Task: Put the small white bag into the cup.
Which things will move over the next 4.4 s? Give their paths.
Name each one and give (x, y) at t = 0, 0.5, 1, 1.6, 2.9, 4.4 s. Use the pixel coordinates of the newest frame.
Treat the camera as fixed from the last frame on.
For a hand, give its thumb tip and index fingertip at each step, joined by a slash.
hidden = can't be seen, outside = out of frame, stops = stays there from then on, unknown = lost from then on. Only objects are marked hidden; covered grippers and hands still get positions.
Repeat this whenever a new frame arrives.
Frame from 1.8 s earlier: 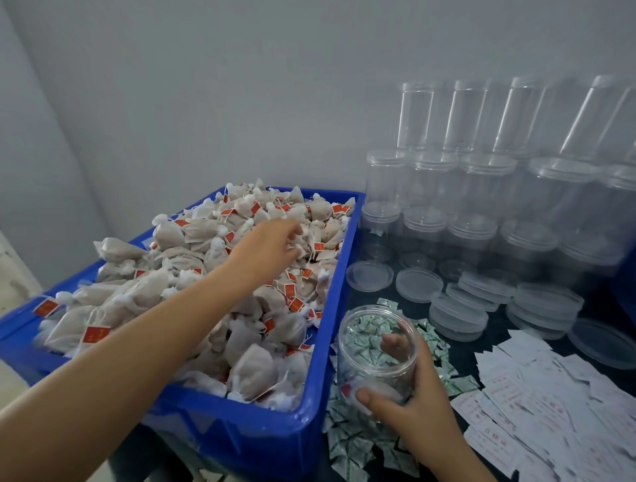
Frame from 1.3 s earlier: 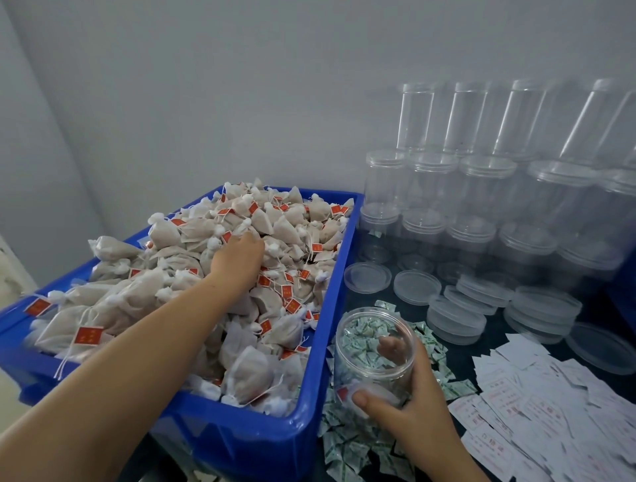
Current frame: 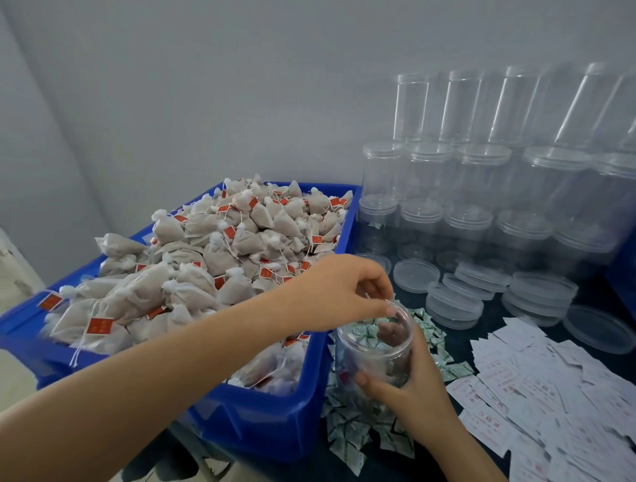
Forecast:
small white tea bag: (257, 366) (257, 366) (254, 356) (368, 275) (364, 345) hidden
small white tea bag: hidden hidden hidden (270, 375) (281, 377) (392, 328)
left hand: (397, 306)/(396, 301) (301, 347)/(307, 325) (276, 341)/(278, 336) (382, 266)/(383, 250) (292, 381)/(295, 375) (396, 300)/(395, 295)

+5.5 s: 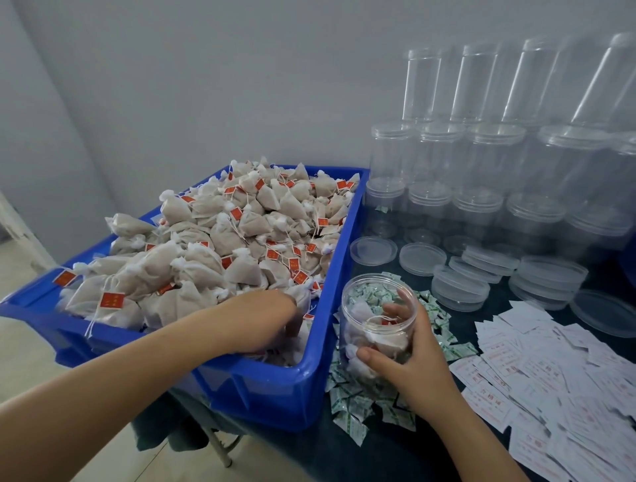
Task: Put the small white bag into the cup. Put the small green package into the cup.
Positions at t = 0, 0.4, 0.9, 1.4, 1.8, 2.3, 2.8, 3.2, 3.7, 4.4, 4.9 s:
transparent plastic cup: (378, 328) (378, 326) (378, 329) (380, 332) (403, 320) (528, 364) (524, 387) (530, 387) (531, 400) outside outside
small white tea bag: (384, 336) (385, 335) (389, 337) (392, 339) (426, 339) hidden hidden hidden hidden hidden hidden
small white tea bag: (283, 343) (309, 265) (400, 277) (394, 292) (389, 313) (507, 351) (503, 377) (509, 377) (520, 396) outside outside
small green packet: hidden hidden hidden hidden hidden hidden hidden (472, 304) (553, 374) outside outside
left hand: (291, 333)/(298, 332) (306, 250)/(299, 257) (400, 256)/(399, 257) (387, 270)/(387, 273) (408, 266)/(405, 252) (438, 347)/(429, 331) (410, 344)/(413, 337) (477, 306)/(476, 297) (564, 375)/(561, 360) (600, 361)/(587, 358) (606, 360)/(589, 359)
right hand: (350, 357)/(391, 288) (354, 358)/(394, 293) (352, 358)/(382, 295) (353, 355)/(387, 287) (380, 356)/(416, 276) (485, 399)/(548, 319) (490, 435)/(540, 347) (499, 438)/(552, 350) (487, 411)/(532, 335) outside outside

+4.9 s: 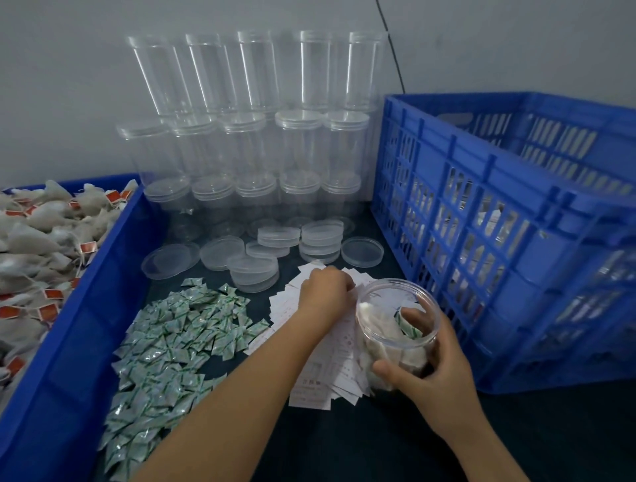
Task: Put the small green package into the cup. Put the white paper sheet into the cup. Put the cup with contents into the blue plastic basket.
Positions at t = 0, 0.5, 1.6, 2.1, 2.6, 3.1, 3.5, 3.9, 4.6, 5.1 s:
transparent plastic cup: (396, 333) (385, 333) (390, 328) (412, 178) (550, 24) (491, 131) (480, 170) (489, 161) hidden hidden
small white tea bag: (379, 327) (369, 329) (377, 330) (394, 145) (551, 2) hidden hidden hidden hidden hidden
small green packet: (408, 325) (395, 327) (401, 331) hidden hidden hidden hidden hidden hidden hidden
white paper slip with red print: (350, 288) (377, 274) (396, 307) (469, 144) outside hidden hidden hidden hidden hidden
left hand: (354, 290)/(347, 294) (367, 260)/(384, 278) (406, 385)/(389, 295) (434, 274)/(381, 171) (418, 211)/(386, 152) (399, 179)/(382, 139) (388, 187)/(380, 155) (383, 184)/(378, 153) (216, 174)/(214, 139) (133, 205)/(133, 172)
right hand: (367, 379)/(410, 295) (359, 372)/(394, 296) (372, 359)/(382, 246) unknown

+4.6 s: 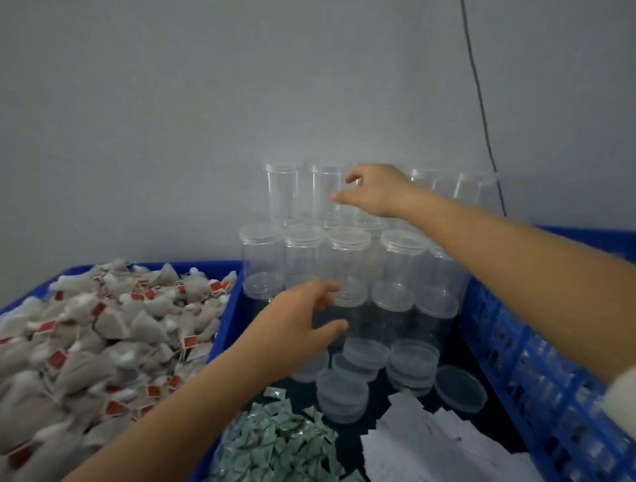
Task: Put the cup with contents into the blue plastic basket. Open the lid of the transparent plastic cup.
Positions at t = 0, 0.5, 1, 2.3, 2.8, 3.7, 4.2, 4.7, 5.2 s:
transparent plastic cup: (262, 262) (262, 262) (255, 260) (290, 391) (300, 397) (332, 416) (314, 411) (307, 396) (329, 401)
translucent round plastic lid: (260, 234) (260, 234) (250, 226) (311, 372) (327, 400) (359, 414) (467, 338) (463, 387) (452, 412)
left hand: (349, 318)/(346, 278) (264, 335)/(265, 297) (252, 334)/(251, 298) (306, 438)/(285, 328) (296, 467)/(299, 366) outside/(329, 374) outside/(316, 369) (325, 470)/(303, 356) (347, 475)/(312, 363)
right hand: (330, 197)/(349, 190) (231, 244)/(267, 219) (228, 233)/(260, 208) (295, 401)/(276, 329) (303, 375)/(317, 378) (374, 467)/(308, 383) (446, 345)/(477, 311) (439, 390)/(484, 386) (347, 431)/(362, 355)

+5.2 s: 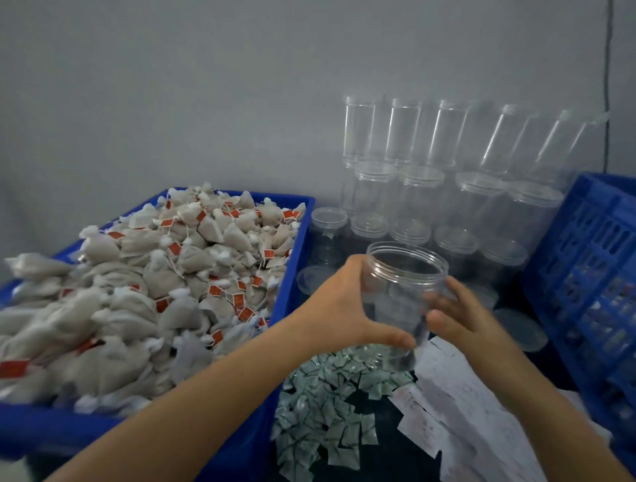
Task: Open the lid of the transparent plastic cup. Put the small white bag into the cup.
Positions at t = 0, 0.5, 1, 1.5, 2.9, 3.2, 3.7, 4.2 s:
transparent plastic cup: (399, 301) (329, 340) (308, 368) (313, 370) (316, 370) (316, 368) (316, 364) (317, 371)
small white tea bag: hidden hidden hidden (201, 236) (316, 398) (317, 395) (318, 392) (316, 398)
small white tea bag: hidden hidden hidden hidden hidden hidden (229, 254) (304, 293)
left hand: (418, 345)/(389, 266) (262, 278)/(256, 226) (195, 285)/(192, 257) (210, 235)/(207, 239) (253, 245)/(253, 230) (235, 273)/(238, 244) (229, 247)/(230, 241) (305, 277)/(307, 279)
right hand: (424, 310)/(434, 268) (313, 361)/(342, 297) (283, 413)/(326, 327) (284, 417)/(329, 330) (287, 423)/(331, 332) (287, 415)/(331, 328) (288, 417)/(330, 328) (290, 411)/(332, 330)

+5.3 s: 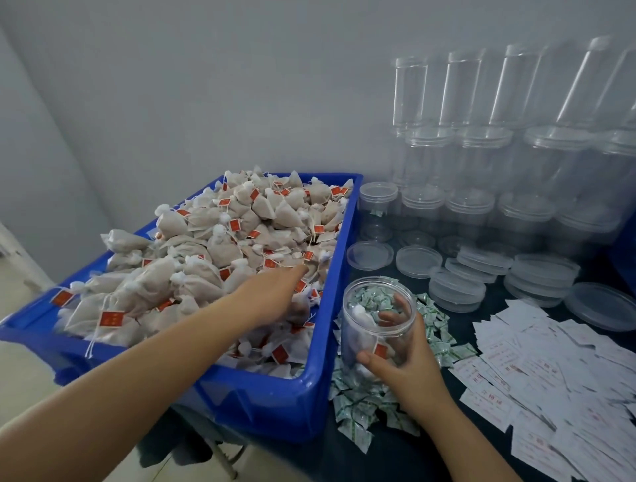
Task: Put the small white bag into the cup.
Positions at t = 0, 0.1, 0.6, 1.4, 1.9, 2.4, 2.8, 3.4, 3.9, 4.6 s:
small white tea bag: hidden hidden (302, 304) (391, 300) (394, 339) stops
small white tea bag: hidden hidden hidden hidden hidden hidden (290, 243) (398, 287) (378, 327) (376, 327)
left hand: (306, 308)/(310, 265) (306, 315)/(315, 266) (306, 302)/(310, 286) (402, 285)/(405, 272) (316, 245)/(314, 232) (244, 279)/(249, 272) (298, 244)/(287, 237) (401, 281)/(387, 270) (343, 238)/(334, 230) (256, 317)/(262, 311)

